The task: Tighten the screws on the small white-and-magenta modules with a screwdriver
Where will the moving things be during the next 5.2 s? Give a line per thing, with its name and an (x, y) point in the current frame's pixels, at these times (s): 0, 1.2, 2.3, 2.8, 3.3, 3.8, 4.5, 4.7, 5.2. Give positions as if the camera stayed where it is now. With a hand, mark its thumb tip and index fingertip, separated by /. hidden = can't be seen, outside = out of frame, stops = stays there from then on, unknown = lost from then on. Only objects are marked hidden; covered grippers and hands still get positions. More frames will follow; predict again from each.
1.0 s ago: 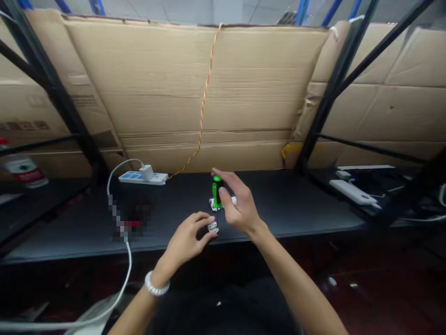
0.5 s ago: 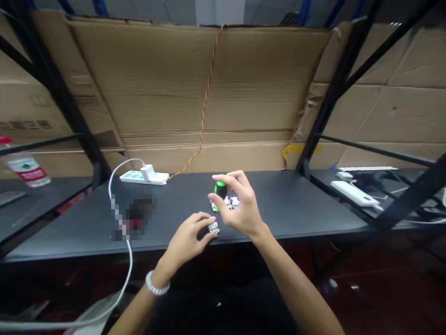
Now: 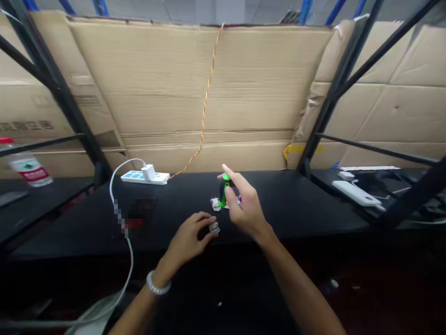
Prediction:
green and black screwdriver: (224, 193) (225, 192) (237, 191) (257, 191) (265, 192) (274, 194) (275, 193) (267, 193) (247, 199)
small white-and-magenta module: (214, 227) (214, 226) (216, 224) hidden hidden hidden (222, 223) stops
left hand: (216, 233)/(217, 222) (217, 233)/(218, 223) (217, 228)/(219, 231) (220, 223)/(216, 227) (221, 218)/(220, 224) (228, 214)/(223, 217) (216, 229)/(224, 217) (220, 229)/(227, 218) (222, 231)/(229, 218)
right hand: (225, 188)/(217, 169) (223, 194)/(215, 171) (233, 189)/(232, 162) (252, 188)/(255, 161) (259, 190)/(263, 163) (268, 193)/(271, 169) (267, 193)/(275, 172) (261, 195)/(268, 174) (244, 200)/(249, 179)

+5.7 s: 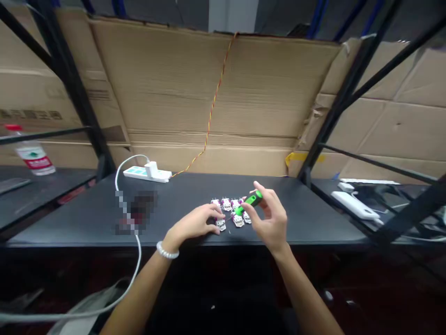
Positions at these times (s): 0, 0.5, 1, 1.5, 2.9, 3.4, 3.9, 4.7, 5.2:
green and black screwdriver: (248, 204) (241, 199) (229, 195) (223, 195) (228, 198) (229, 198) (229, 198) (231, 198) (225, 197)
left hand: (221, 233)/(229, 221) (221, 233)/(227, 223) (222, 233)/(224, 228) (222, 233)/(224, 228) (157, 200)/(149, 192) (158, 201)/(150, 190) (159, 201)/(152, 184) (221, 233)/(223, 228) (219, 231)/(223, 226)
right hand: (245, 204)/(253, 183) (239, 200)/(242, 176) (231, 191)/(223, 175) (223, 191)/(216, 176) (224, 193)/(219, 181) (225, 193)/(220, 180) (224, 193)/(219, 180) (225, 192)/(222, 183) (220, 195)/(220, 180)

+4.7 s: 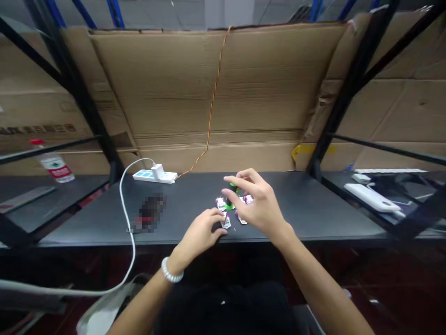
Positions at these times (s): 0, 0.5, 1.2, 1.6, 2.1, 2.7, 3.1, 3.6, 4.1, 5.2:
green and black screwdriver: (232, 195) (227, 195) (226, 193) stops
right hand: (226, 190)/(223, 182) (222, 193)/(220, 179) (221, 192)/(219, 179) (220, 192)/(217, 178) (228, 187)/(216, 171) (221, 188)/(221, 179) (220, 191)/(217, 174) (227, 187)/(216, 173) (223, 190)/(218, 177) (225, 189)/(218, 171)

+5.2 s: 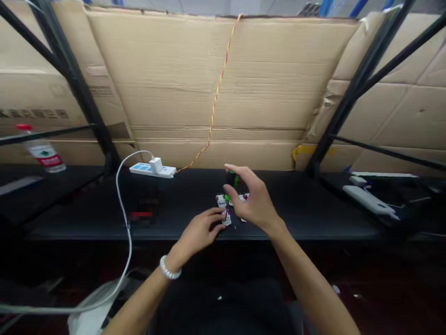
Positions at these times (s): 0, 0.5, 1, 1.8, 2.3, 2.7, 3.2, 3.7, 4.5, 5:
green and black screwdriver: (230, 187) (230, 189) (234, 188) (260, 188) (277, 191) (284, 190) (286, 190) (286, 190) (304, 186) (295, 188)
left hand: (225, 226)/(229, 222) (224, 225)/(230, 222) (224, 225)/(229, 221) (221, 220)/(225, 226) (224, 217)/(226, 222) (234, 218)/(234, 222) (233, 227)/(240, 225) (230, 226)/(237, 234) (233, 222)/(238, 224) (235, 222)/(239, 216)
right hand: (229, 186)/(223, 167) (224, 187)/(223, 170) (231, 186)/(227, 166) (257, 187)/(261, 166) (273, 191)/(279, 172) (281, 189)/(286, 170) (283, 188)/(288, 170) (281, 189)/(287, 171) (301, 183)/(313, 167) (304, 178)/(303, 174)

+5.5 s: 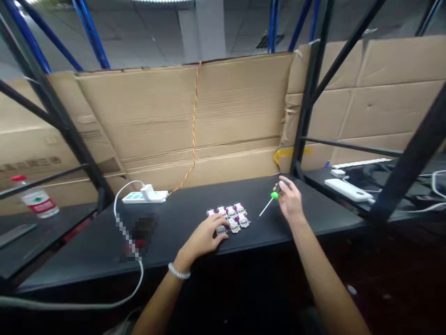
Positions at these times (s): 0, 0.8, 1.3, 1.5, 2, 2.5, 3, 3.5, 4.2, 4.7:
green and black screwdriver: (276, 194) (274, 195) (274, 195) (275, 195) (274, 195) (274, 195) (274, 196) (264, 202) (242, 235) (239, 241)
left hand: (227, 236)/(230, 228) (228, 235)/(231, 231) (227, 235)/(231, 231) (227, 235)/(230, 229) (225, 235)/(229, 233) (225, 233)/(229, 238) (227, 232)/(231, 237) (220, 223)/(221, 228) (212, 229)/(211, 237) (208, 235)/(203, 250)
right hand: (279, 183)/(280, 178) (276, 183)/(278, 179) (276, 184)/(277, 179) (277, 184)/(277, 179) (276, 184)/(277, 179) (276, 183)/(277, 179) (276, 184)/(277, 180) (265, 197)/(255, 185) (222, 234)/(221, 237) (219, 240)/(217, 242)

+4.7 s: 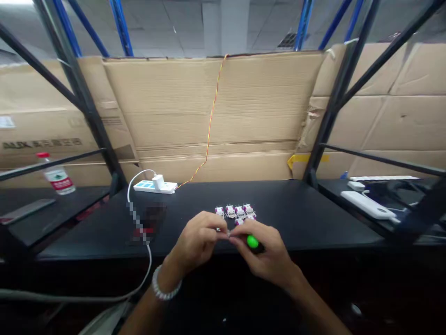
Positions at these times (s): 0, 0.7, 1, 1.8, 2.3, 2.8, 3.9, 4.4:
green and black screwdriver: (254, 243) (256, 255) (256, 256) (253, 251) (255, 247) (281, 229) (305, 219) hidden
left hand: (220, 232)/(215, 246) (223, 237)/(218, 250) (223, 235)/(220, 248) (203, 236)/(199, 252) (198, 230)/(198, 242) (201, 211)/(214, 212) (209, 211)/(215, 212) (206, 209)/(212, 210)
right hand: (233, 239)/(231, 241) (236, 242)/(231, 243) (237, 240)/(232, 242) (241, 234)/(231, 235) (240, 235)/(240, 243) (258, 219)/(269, 232) (280, 207)/(284, 212) unknown

